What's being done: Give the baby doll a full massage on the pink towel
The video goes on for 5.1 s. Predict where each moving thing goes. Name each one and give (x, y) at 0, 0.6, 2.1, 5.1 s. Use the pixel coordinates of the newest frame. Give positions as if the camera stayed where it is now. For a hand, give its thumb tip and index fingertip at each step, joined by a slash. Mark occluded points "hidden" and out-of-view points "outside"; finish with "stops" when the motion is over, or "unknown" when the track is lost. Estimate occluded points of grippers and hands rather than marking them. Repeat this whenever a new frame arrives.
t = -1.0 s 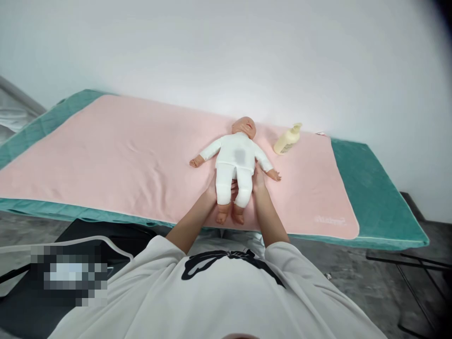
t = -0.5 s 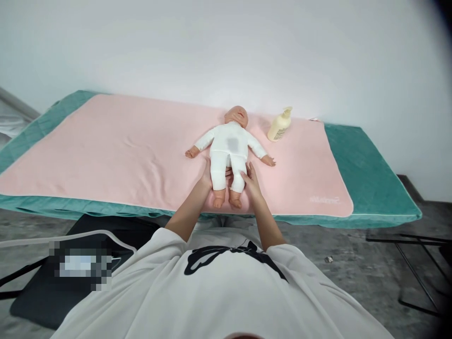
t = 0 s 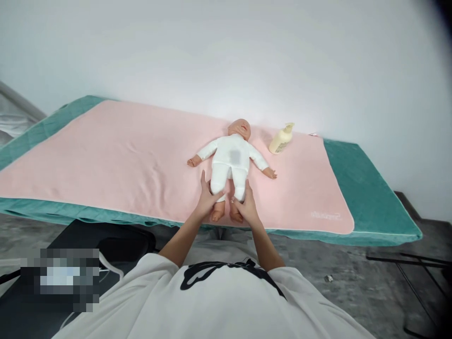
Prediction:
left hand: (225, 191)/(204, 171) (225, 196)/(219, 176) (233, 113)/(234, 120) (232, 119)/(230, 119)
right hand: (233, 197)/(246, 178) (236, 198)/(247, 180) (243, 118)/(238, 122) (238, 121)/(240, 119)

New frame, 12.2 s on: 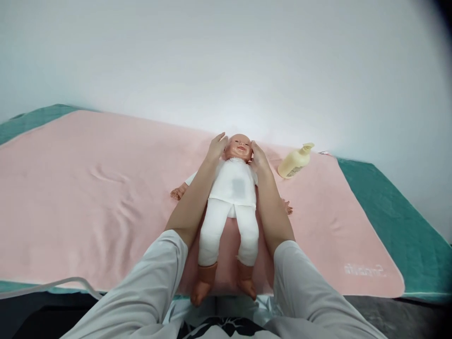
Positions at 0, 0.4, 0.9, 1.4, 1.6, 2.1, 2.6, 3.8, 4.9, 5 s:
left hand: (228, 138)/(227, 133) (237, 150)/(233, 141) (239, 154)/(230, 139) (239, 155)/(227, 139) (238, 155)/(227, 138) (236, 151)/(227, 137) (236, 152)/(226, 137) (234, 149)/(226, 137) (238, 154)/(228, 137) (238, 153)/(228, 137)
right hand: (251, 138)/(245, 139) (246, 146)/(244, 143) (239, 155)/(249, 143) (240, 154)/(249, 142) (240, 154)/(249, 142) (246, 151)/(249, 142) (244, 153)/(250, 141) (248, 151)/(249, 141) (242, 152)/(247, 142) (243, 152)/(247, 142)

